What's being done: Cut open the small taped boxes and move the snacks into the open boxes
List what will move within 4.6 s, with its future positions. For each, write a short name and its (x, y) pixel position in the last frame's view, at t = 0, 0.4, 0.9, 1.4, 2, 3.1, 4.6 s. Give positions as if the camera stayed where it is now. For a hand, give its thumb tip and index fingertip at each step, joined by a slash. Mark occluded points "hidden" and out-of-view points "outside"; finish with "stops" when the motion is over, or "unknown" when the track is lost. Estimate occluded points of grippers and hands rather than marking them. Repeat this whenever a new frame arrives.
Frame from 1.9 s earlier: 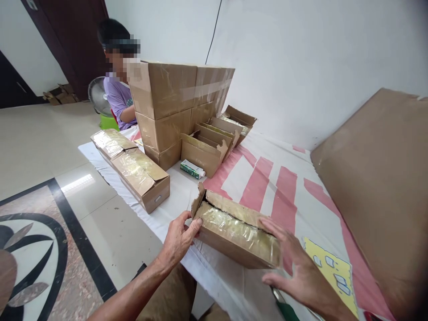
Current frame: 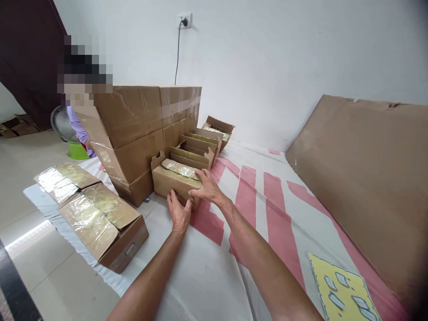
small cardboard box: (177, 180) (183, 172) (186, 167) (184, 169) stops
small cardboard box: (104, 225) (104, 225) (104, 225) (104, 225) (138, 257) outside outside
left hand: (189, 197)/(173, 188) (195, 187)/(179, 179) (197, 179)/(182, 172) (181, 251)/(174, 224) (75, 267)/(80, 247) (187, 272)/(199, 255) (186, 280)/(192, 256)
right hand: (189, 193)/(192, 172) (195, 182)/(197, 164) (196, 175)/(199, 158) (184, 203)/(190, 184) (161, 295)/(155, 230) outside outside

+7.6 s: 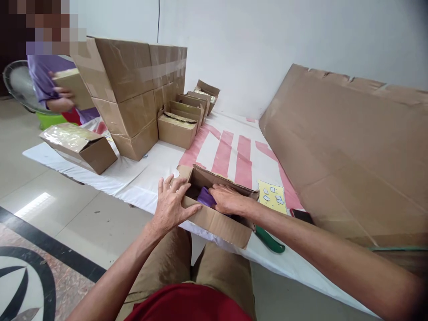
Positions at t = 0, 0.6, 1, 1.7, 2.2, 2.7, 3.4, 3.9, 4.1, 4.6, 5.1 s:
small cardboard box: (215, 207) (215, 207) (222, 210) (228, 197) (228, 197) (228, 197) (228, 197) (228, 197) (228, 197) (228, 197) (226, 184)
purple tissue pack: (207, 198) (211, 197) (215, 199) (242, 188) (261, 133) outside (182, 134) (172, 138) stops
left hand: (199, 205)/(190, 187) (199, 201)/(193, 185) (208, 206)/(201, 187) (222, 194)/(203, 155) (228, 151)/(222, 117) (238, 18)/outside (179, 153)/(170, 145) (177, 146)/(173, 144) (177, 146)/(173, 143) (188, 187)/(192, 172) (207, 168)/(198, 164)
right hand: (217, 205)/(209, 194) (205, 197)/(208, 195) (216, 191)/(211, 194) (244, 166)/(231, 166) (258, 150)/(276, 109) (310, 41)/outside (191, 140)/(195, 126) (178, 141)/(180, 138) (177, 144)/(178, 136) (267, 171)/(258, 158) (243, 201)/(261, 170)

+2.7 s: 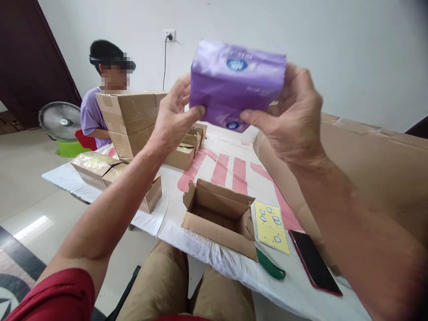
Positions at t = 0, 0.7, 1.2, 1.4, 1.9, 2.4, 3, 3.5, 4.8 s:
small cardboard box: (219, 218) (219, 218) (219, 218) (219, 218) (219, 218) (218, 203) (177, 169) (168, 163) (176, 155)
purple tissue pack: (237, 86) (178, 159) (171, 162) (171, 161) (173, 161) (173, 161) hidden hidden hidden
left hand: (201, 100)/(208, 79) (176, 174)/(168, 168) (175, 169)/(172, 167) (175, 168)/(172, 166) (183, 206)/(188, 192) (199, 188)/(192, 184) (183, 190)/(171, 179) (175, 177)/(164, 174) (189, 176)/(180, 168)
right hand: (241, 111)/(261, 67) (186, 163)/(190, 151) (176, 164)/(178, 161) (176, 166)/(176, 160) (251, 190)/(245, 179) (234, 220)/(249, 190) (188, 172)/(199, 158) (179, 174)/(188, 158) (190, 166)/(197, 158)

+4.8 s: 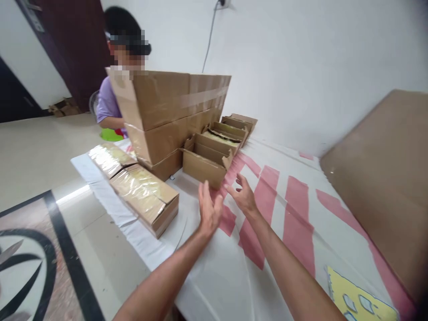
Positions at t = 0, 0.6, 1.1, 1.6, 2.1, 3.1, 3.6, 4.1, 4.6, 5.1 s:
small cardboard box: (144, 197) (145, 205) (240, 308) (242, 306) (238, 300) (236, 293) (242, 308) (241, 316) (249, 297) (248, 299)
white Super Meal snack packet: hidden hidden hidden hidden hidden hidden hidden (236, 291) (236, 291) (231, 298)
left hand: (216, 199)/(205, 184) (119, 261)/(107, 240) (191, 271)/(192, 240) (196, 257)/(203, 241) (195, 249)/(204, 238) (193, 250)/(201, 238) (197, 285)/(193, 260) (177, 298)/(175, 298) (205, 305)/(204, 305) (216, 301)/(217, 257)
right hand: (221, 184)/(232, 171) (155, 224)/(160, 186) outside/(290, 287) outside outside/(257, 299) unknown

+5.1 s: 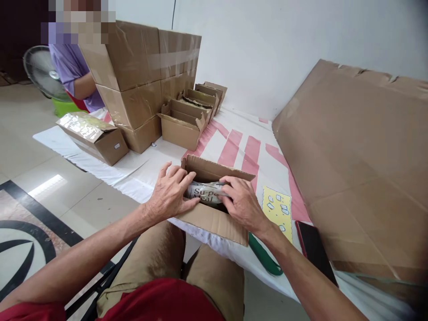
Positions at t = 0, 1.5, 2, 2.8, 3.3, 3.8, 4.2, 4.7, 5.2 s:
white Super Meal snack packet: (206, 193) (241, 65) (174, 134) (163, 134) (163, 134) (177, 132) (179, 133) (172, 135) (172, 135)
small blue-edged white sticker: (153, 144) (153, 144) (153, 144) (153, 144) hidden hidden hidden hidden (183, 146)
left hand: (198, 197)/(197, 177) (190, 98)/(187, 85) (163, 146)/(162, 143) (159, 206)/(167, 183) (152, 168)/(160, 155) (168, 139)/(172, 139) (168, 134)/(171, 131) unknown
right hand: (221, 193)/(217, 195) (244, 111)/(252, 96) (183, 144)/(185, 144) (255, 211)/(250, 186) (249, 173)/(246, 164) (189, 160)/(189, 146) (189, 146)/(190, 149) (232, 169)/(229, 172) unknown

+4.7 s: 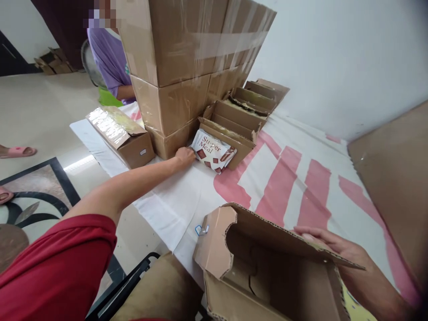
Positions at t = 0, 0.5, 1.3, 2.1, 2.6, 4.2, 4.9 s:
small cardboard box: (274, 269) (283, 278) (316, 311) (311, 264) (343, 175) hidden hidden
small blue-edged white sticker: hidden (224, 177) outside hidden hidden hidden hidden
small blue-edged white sticker: (200, 230) hidden hidden hidden hidden outside hidden

